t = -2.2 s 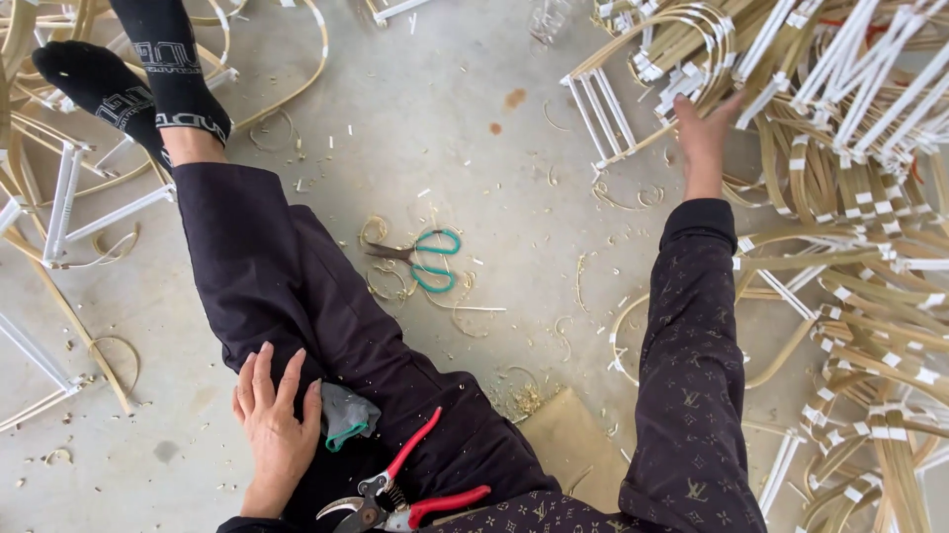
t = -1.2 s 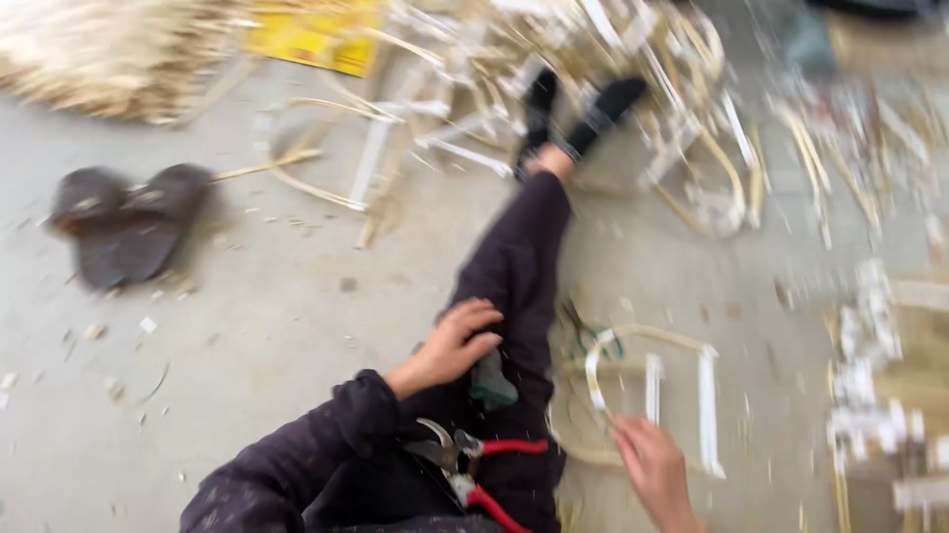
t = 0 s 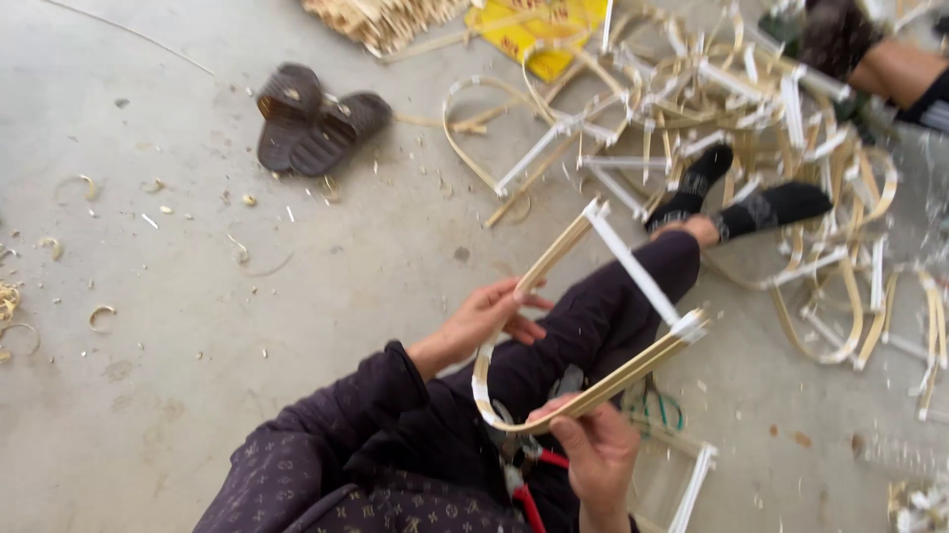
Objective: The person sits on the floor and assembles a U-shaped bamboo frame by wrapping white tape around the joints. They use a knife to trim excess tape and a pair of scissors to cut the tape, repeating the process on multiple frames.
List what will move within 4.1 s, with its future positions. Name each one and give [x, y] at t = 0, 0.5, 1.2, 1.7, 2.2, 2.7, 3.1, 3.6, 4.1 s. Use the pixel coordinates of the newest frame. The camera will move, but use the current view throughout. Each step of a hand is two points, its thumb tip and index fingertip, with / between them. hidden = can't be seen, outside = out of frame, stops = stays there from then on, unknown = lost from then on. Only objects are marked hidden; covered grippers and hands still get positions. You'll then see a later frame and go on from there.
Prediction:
U-shaped bamboo frame with white tape: [581, 326] [609, 332] [487, 356] [436, 425] [434, 426] [465, 479] [459, 485] [462, 488] [459, 494]
red-handled pruning shears: [519, 459] [519, 459] [519, 459] [519, 459] [542, 445] [614, 445] [600, 461] [557, 448] [553, 454]
left hand: [523, 293]/[541, 282] [535, 295]/[567, 289] [517, 267]/[539, 257] [499, 362]/[513, 368] [499, 358]/[516, 357] [541, 394]/[563, 385] [539, 407]/[561, 402] [538, 416]/[562, 409] [534, 423]/[559, 416]
right hand: [557, 417]/[555, 401] [559, 447]/[554, 428] [454, 465]/[457, 432] [523, 504]/[549, 438] [546, 486]/[569, 415] [602, 447]/[627, 406] [583, 456]/[612, 416] [552, 463]/[586, 414] [548, 447]/[567, 426]

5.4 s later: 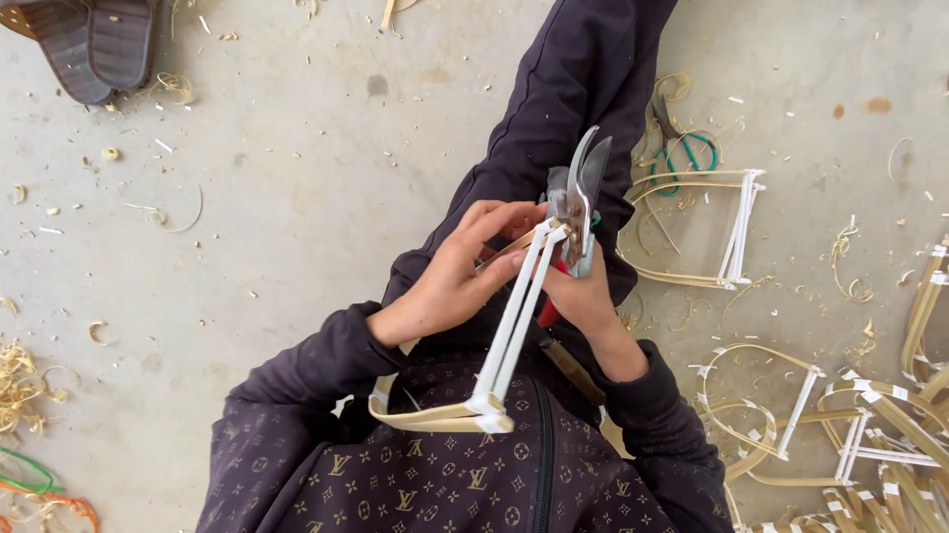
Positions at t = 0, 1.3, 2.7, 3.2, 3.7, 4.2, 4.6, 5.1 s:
U-shaped bamboo frame with white tape: [472, 341] [460, 391] [458, 386] [433, 276] [527, 162] [589, 207] [614, 219] [467, 166]
red-handled pruning shears: [572, 222] [577, 290] [563, 296] [589, 261] [524, 262] stops
left hand: [523, 255]/[540, 206] [520, 270]/[538, 258] [525, 285]/[549, 276] [463, 174]/[487, 157] [378, 123]/[374, 57] [514, 337]/[544, 289] [502, 350]/[539, 311] [498, 237]/[511, 202]
right hand: [526, 256]/[538, 215] [564, 294]/[568, 266] [556, 304]/[571, 252] [566, 271]/[590, 251] [597, 270]/[604, 208] [590, 224]/[587, 198] [593, 229]/[585, 193] [587, 210]/[605, 167]

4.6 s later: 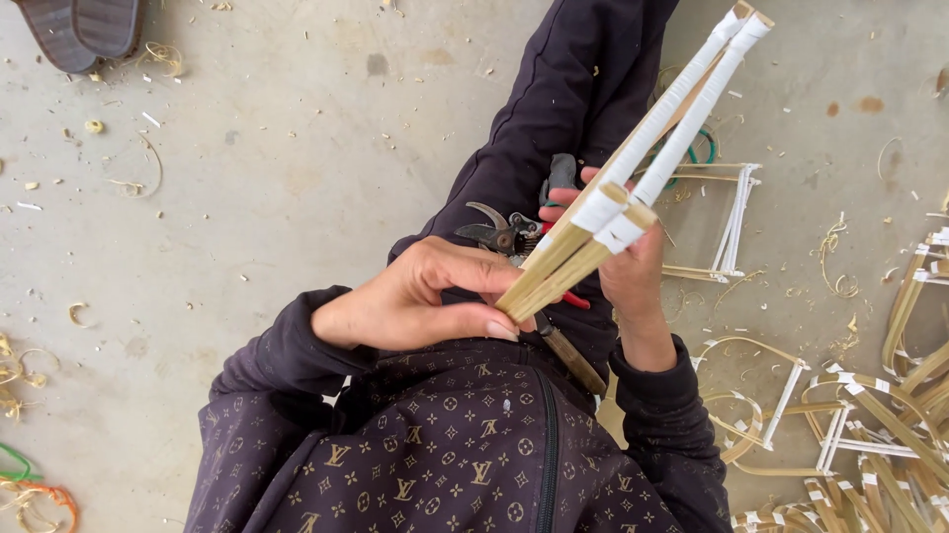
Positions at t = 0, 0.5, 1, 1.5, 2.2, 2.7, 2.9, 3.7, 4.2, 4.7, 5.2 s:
U-shaped bamboo frame with white tape: [615, 200] [462, 147] [573, 188] [649, 265] [536, 213] [602, 212] [621, 197] [639, 193] [629, 256] [577, 95] [696, 182]
grey glove with green cuff: [560, 181] [560, 181] [599, 172] [627, 152] [515, 206] [677, 118] [582, 174] [575, 179] [628, 165] [593, 193] [537, 167]
left hand: [504, 333]/[542, 293] [494, 220]/[507, 185] [469, 206]/[488, 184] [527, 261]/[547, 230] [492, 242]/[516, 235] [508, 254]/[536, 240] [515, 245]/[541, 229] [520, 243]/[538, 227] [507, 201]/[542, 219] [432, 246]/[467, 246] [525, 301]/[528, 294]
right hand: [591, 212]/[584, 175] [585, 193]/[603, 149] [603, 180]/[615, 156] [622, 151]/[644, 142] [501, 230]/[513, 200] [689, 117]/[708, 82] [553, 202]/[573, 164] [552, 192]/[550, 168] [615, 161]/[610, 126] [586, 199]/[556, 164] [508, 178]/[500, 193]

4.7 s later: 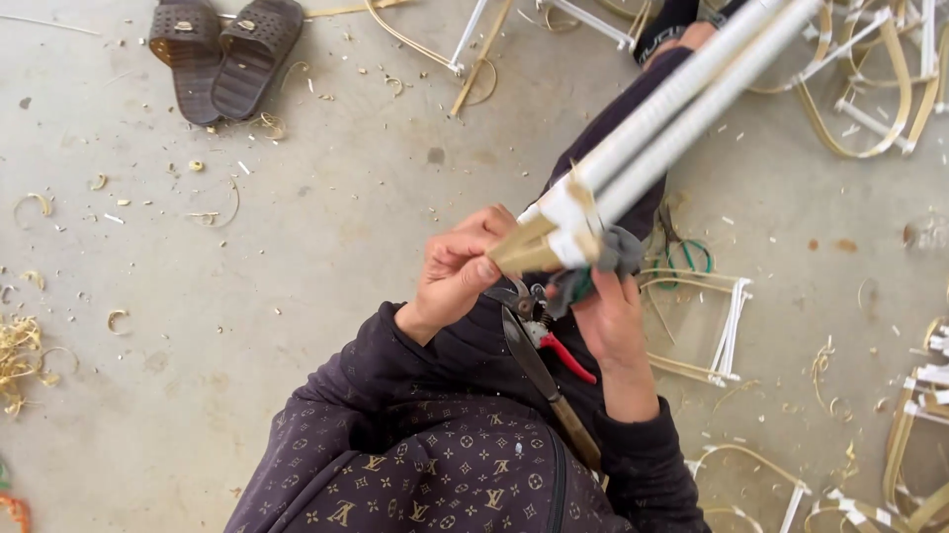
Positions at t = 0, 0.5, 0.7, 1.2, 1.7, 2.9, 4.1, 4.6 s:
U-shaped bamboo frame with white tape: [608, 170] [687, 248] [648, 213] [651, 216] [671, 227] [552, 206] [512, 330] [485, 341]
grey glove with green cuff: [605, 261] [561, 236] [581, 228] [563, 230] [595, 243] [571, 247] [583, 250] [583, 250]
knife with wooden handle: [549, 388] [549, 388] [549, 388] [549, 388] [549, 388] [549, 388] [549, 388] [569, 408]
left hand: [490, 261]/[512, 271] [549, 327]/[550, 326] [513, 282]/[525, 286] [534, 291]/[543, 296] [543, 304]/[561, 307] [453, 207]/[489, 207] [496, 282]/[519, 278] [475, 293]/[497, 288]
right hand: [600, 263]/[577, 235] [538, 240]/[529, 252] [567, 257]/[552, 263] [554, 234]/[555, 240] [567, 238]/[570, 240] [587, 262]/[600, 234] [539, 345]/[539, 327] [536, 375]/[531, 349]

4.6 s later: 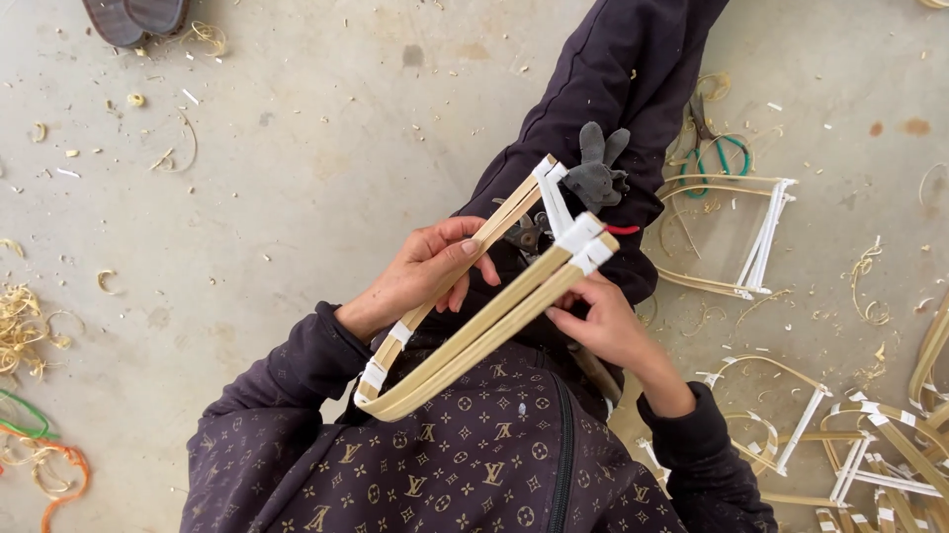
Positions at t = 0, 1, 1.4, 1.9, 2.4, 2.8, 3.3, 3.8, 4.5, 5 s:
U-shaped bamboo frame with white tape: [489, 293] [479, 339] [474, 339] [472, 339] [481, 338] [487, 337] [492, 328] [497, 328] [586, 273] [575, 279]
knife with wooden handle: [586, 360] [616, 352] [609, 357] [612, 358] [591, 361] [586, 361] [598, 358] [598, 359] [602, 353] [621, 341]
left hand: [474, 241]/[500, 230] [480, 284]/[500, 272] [479, 286]/[500, 277] [479, 289]/[500, 280] [479, 286]/[501, 278] [480, 283]/[502, 274] [482, 280]/[504, 270] [481, 276]/[503, 262] [484, 266]/[508, 265] [474, 275]/[496, 273]
right hand: [552, 314]/[546, 288] [543, 289]/[543, 246] [525, 293]/[528, 236] [551, 279]/[543, 253] [517, 294]/[524, 250] [517, 293]/[526, 242] [540, 269]/[526, 262] [539, 269]/[523, 248] [553, 263]/[557, 229] [580, 243]/[581, 203]

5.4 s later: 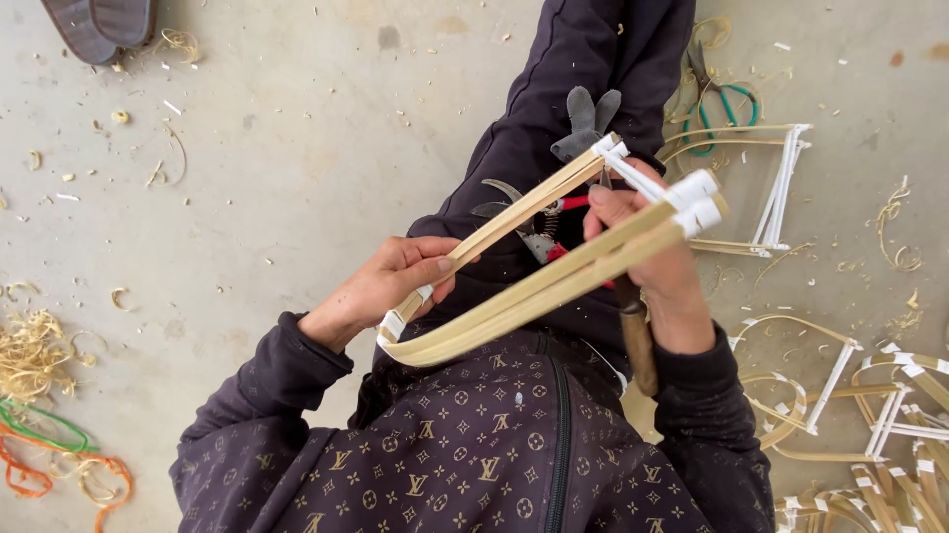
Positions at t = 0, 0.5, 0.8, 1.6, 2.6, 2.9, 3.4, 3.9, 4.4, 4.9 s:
U-shaped bamboo frame with white tape: [552, 255] [576, 124] [661, 203] outside hidden hidden hidden hidden hidden hidden
U-shaped bamboo frame with white tape: [737, 188] [737, 188] [737, 188] [737, 188] [873, 299] [718, 249] [564, 209] [429, 219] [463, 187] [481, 305]
knife with wooden handle: [627, 296] [591, 312] [594, 314] [505, 283] [551, 333] stops
left hand: [449, 262]/[475, 257] [456, 254]/[442, 200] [482, 310]/[474, 271] outside [576, 188]/[611, 153] [593, 307]/[647, 234] [487, 116]/[503, 55] [476, 176]/[503, 150] [356, 112]/[342, 63] [463, 246]/[488, 195]
right hand: [597, 195]/[598, 166] [558, 230]/[554, 174] [563, 228]/[555, 175] [489, 296]/[496, 232] [832, 250]/[817, 238] [743, 216]/[728, 199] [565, 341]/[585, 311] [569, 245]/[571, 229] [559, 267]/[551, 213] [529, 215]/[517, 200]

